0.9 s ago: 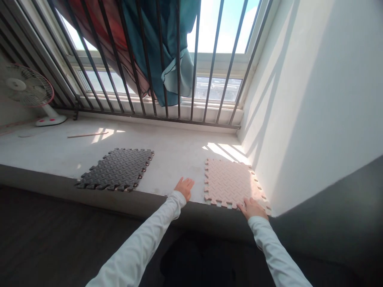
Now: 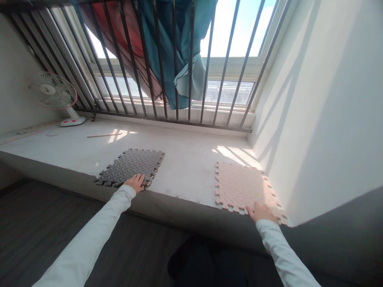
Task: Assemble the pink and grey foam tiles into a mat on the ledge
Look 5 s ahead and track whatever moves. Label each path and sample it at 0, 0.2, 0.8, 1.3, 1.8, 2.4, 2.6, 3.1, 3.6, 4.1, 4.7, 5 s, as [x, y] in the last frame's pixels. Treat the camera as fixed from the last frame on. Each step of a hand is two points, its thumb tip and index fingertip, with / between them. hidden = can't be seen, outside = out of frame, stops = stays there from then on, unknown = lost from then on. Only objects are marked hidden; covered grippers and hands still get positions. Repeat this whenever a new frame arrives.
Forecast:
grey foam tile: [132, 167] [133, 162] [181, 178] [195, 176] stops
left hand: [141, 184]/[143, 175] [143, 171]/[145, 163] [200, 195]/[204, 189] [212, 197]/[216, 191] [210, 198]/[214, 194] [211, 199]/[215, 196] [211, 200]/[215, 196] [218, 199]/[219, 187] [220, 194]/[219, 182] [223, 190]/[220, 177] [224, 182]/[220, 171] [224, 178]/[219, 169]

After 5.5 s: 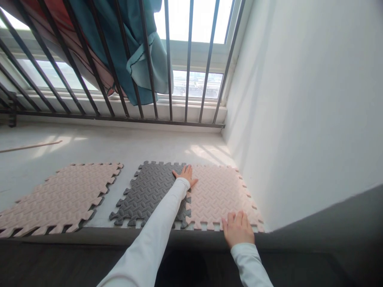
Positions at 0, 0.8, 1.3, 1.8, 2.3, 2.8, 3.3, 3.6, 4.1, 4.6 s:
left hand: [198, 179]/[192, 168] [115, 211]/[114, 194] [146, 237]/[152, 215] [136, 219]/[134, 204] [129, 216]/[129, 205] [134, 220]/[132, 208] [135, 222]/[134, 210] [148, 220]/[149, 205] [133, 218]/[138, 203] [75, 228]/[80, 213]
right hand: [224, 217]/[232, 214] [224, 215]/[232, 214] [181, 240]/[182, 220] [186, 235]/[182, 220] [187, 237]/[181, 223] [189, 236]/[184, 220] [190, 234]/[188, 217] [184, 226]/[187, 210] stops

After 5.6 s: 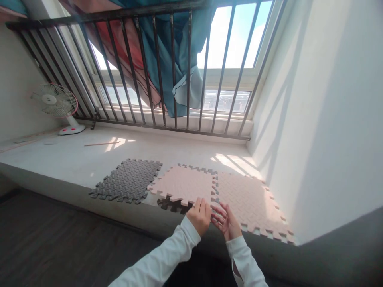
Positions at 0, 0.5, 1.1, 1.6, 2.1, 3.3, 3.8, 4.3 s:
pink foam tile: [184, 184] [211, 187] [233, 166] [235, 166] [236, 166] [235, 164] stops
left hand: [208, 209]/[208, 203] [192, 203]/[201, 193] [214, 181]/[216, 173] [221, 182]/[221, 174] [215, 178]/[217, 178] [215, 171]/[217, 171] stops
right hand: [224, 204]/[218, 203] [239, 201]/[243, 196] [245, 197]/[250, 191] [244, 198]/[249, 192] [244, 198]/[249, 193] [259, 187]/[259, 183] [257, 181]/[257, 176] [253, 181]/[251, 176]

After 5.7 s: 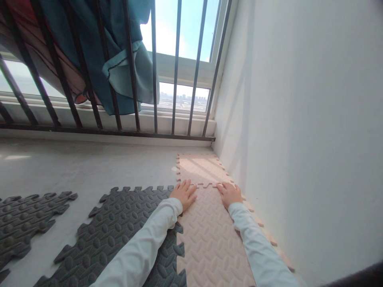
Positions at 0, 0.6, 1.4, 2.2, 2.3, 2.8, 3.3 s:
left hand: [196, 196]/[196, 186] [206, 198]/[201, 186] [200, 193]/[189, 182] [202, 195]/[197, 184] [199, 192]/[190, 181] [198, 192]/[188, 181] [203, 195]/[199, 185]
right hand: [223, 190]/[216, 186] [215, 189]/[209, 183] [222, 189]/[225, 183] [209, 192]/[208, 184] [208, 192]/[208, 183] [206, 192]/[206, 184] [203, 191]/[203, 185]

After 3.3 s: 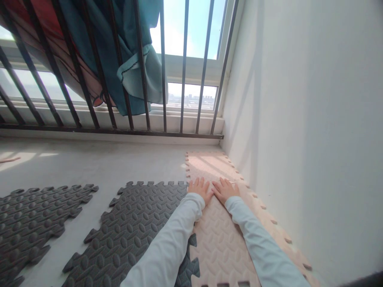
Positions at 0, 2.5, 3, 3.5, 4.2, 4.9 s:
grey foam tile: [35, 222] [35, 222] [41, 196] [49, 160] [153, 172] [157, 170]

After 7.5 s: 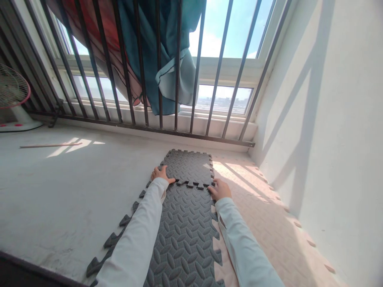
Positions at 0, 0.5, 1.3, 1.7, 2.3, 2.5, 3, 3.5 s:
left hand: [174, 180]/[166, 167] [174, 180]/[169, 170] [196, 183]/[190, 174] unknown
right hand: [210, 187]/[212, 181] [210, 188]/[210, 188] [210, 187]/[209, 184] [209, 186]/[208, 184] [209, 187]/[208, 182] [207, 185]/[209, 176] [203, 180]/[208, 174] [202, 178]/[208, 175]

